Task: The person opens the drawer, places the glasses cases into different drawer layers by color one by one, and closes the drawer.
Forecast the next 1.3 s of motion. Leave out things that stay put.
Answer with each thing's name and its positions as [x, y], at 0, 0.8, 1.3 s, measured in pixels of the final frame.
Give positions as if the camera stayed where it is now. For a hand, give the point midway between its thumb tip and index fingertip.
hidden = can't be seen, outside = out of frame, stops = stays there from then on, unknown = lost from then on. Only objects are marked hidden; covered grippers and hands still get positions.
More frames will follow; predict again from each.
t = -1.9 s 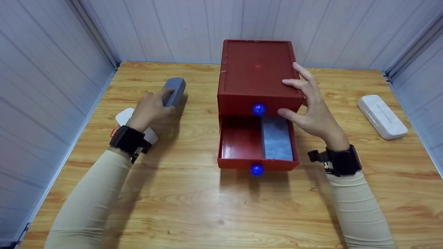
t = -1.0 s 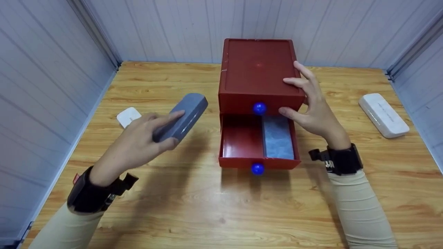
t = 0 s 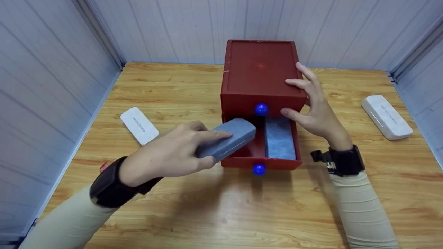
gray-blue rounded glasses case: [226, 140] [242, 134] [248, 129]
left hand: [220, 145] [235, 144] [242, 139]

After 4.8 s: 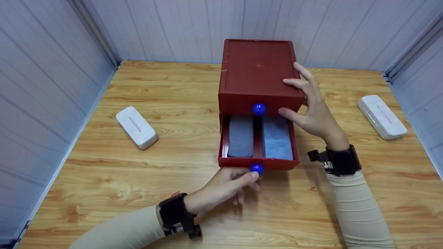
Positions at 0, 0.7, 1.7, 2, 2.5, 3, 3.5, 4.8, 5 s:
red drawer with blue knob: [258, 144] [259, 144] [259, 140] [259, 138] [257, 135] [257, 131] [256, 127] [256, 123] [256, 123]
left hand: [257, 177] [259, 167] [261, 160] [261, 156] [259, 148] [258, 140] [258, 133] [257, 125] [257, 126]

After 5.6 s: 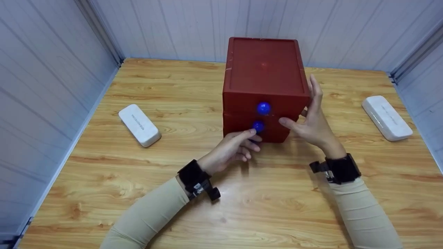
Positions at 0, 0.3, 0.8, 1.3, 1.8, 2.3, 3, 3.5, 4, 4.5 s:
red drawer with blue knob: [259, 138] [259, 138] [259, 138] [257, 136] [257, 137] [256, 139] [257, 142] [256, 147] [256, 150] [256, 153]
left hand: [257, 134] [257, 143] [256, 142] [255, 138] [256, 140] [256, 144] [256, 152] [256, 162] [255, 168] [255, 175]
right hand: [293, 96] [291, 100] [279, 105] stops

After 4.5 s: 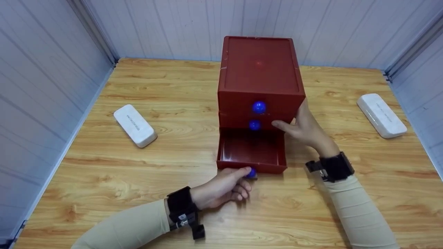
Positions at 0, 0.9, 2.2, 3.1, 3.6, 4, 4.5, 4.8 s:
left hand: [252, 174] [252, 182] [186, 150] [135, 116] [144, 119] [147, 124] [143, 126] [142, 127]

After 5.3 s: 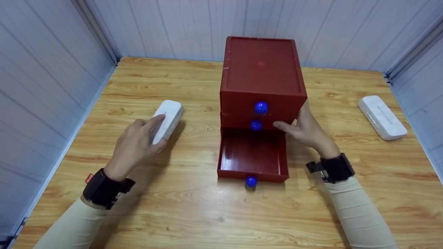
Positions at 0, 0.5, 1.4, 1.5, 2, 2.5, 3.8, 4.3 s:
white glasses case: [165, 122] [191, 135] [234, 155] [242, 156] [262, 148] [264, 147] [268, 151] [272, 153]
left hand: [162, 127] [186, 139] [229, 160] [236, 159] [259, 151] [259, 152] [264, 155] [266, 153]

